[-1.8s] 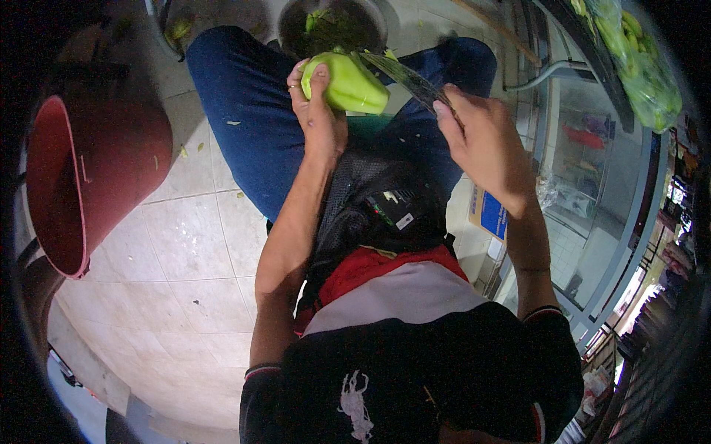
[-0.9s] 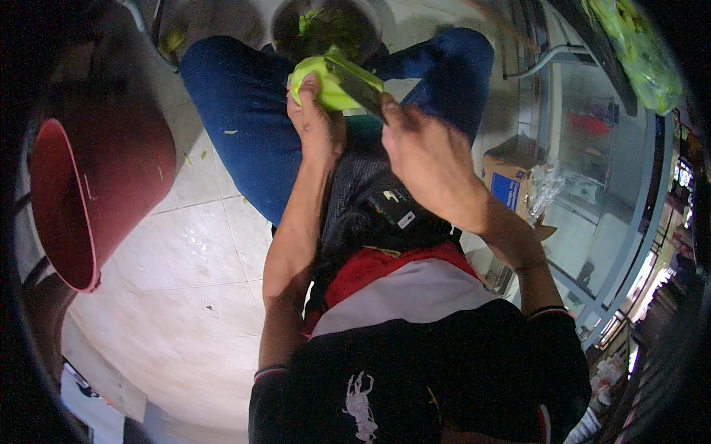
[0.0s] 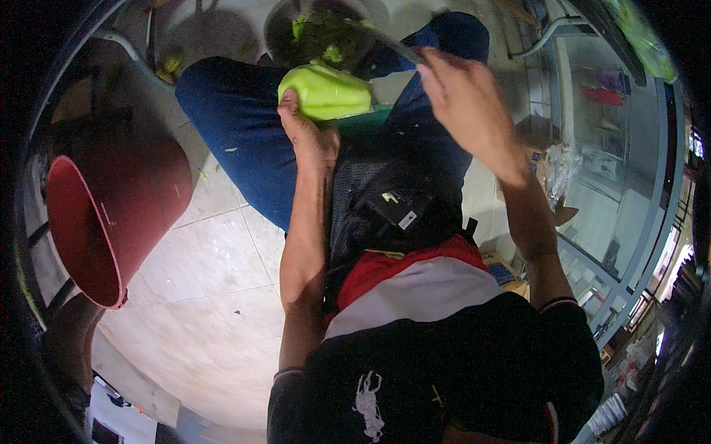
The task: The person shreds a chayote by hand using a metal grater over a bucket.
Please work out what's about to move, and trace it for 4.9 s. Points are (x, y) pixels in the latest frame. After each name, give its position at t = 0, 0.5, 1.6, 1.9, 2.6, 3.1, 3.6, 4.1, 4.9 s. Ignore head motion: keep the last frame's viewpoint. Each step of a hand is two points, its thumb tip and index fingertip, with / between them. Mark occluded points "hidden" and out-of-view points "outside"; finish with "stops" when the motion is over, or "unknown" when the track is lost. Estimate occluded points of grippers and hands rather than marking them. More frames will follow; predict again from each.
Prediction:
dark-bladed knife: (398, 47) (393, 86) (379, 74) (392, 86) (377, 86) (361, 90) (360, 101) (367, 103) (393, 118)
right hand: (422, 76)/(417, 63) (419, 105)/(418, 83) (423, 114)/(414, 87) (416, 104)/(421, 103) (403, 101)/(408, 97) (402, 126)/(397, 109) (403, 140)/(394, 106) (411, 135)/(404, 110) (439, 149)/(419, 110)

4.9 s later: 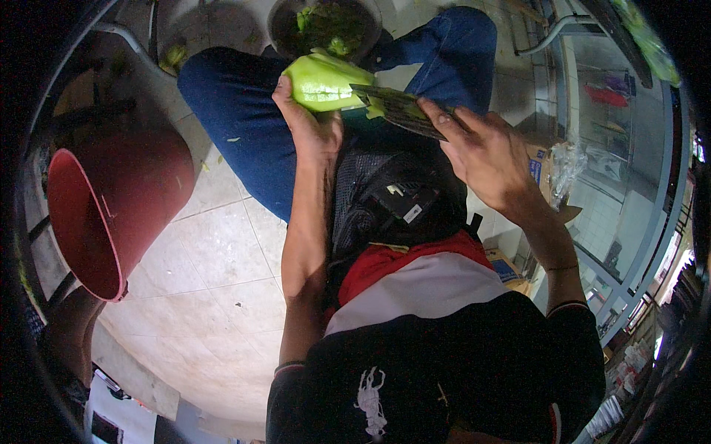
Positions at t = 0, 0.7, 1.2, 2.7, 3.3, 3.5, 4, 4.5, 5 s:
dark-bladed knife: (400, 110) (394, 107) (387, 99) (378, 86) (374, 87) (369, 86) (376, 90) (373, 81) (377, 72)
right hand: (446, 143)/(427, 103) (441, 142)/(421, 100) (431, 134)/(417, 96) (422, 108)/(410, 78) (421, 114)/(405, 83) (414, 112)/(399, 82) (426, 115)/(400, 77) (411, 103)/(404, 85) (422, 97)/(412, 74)

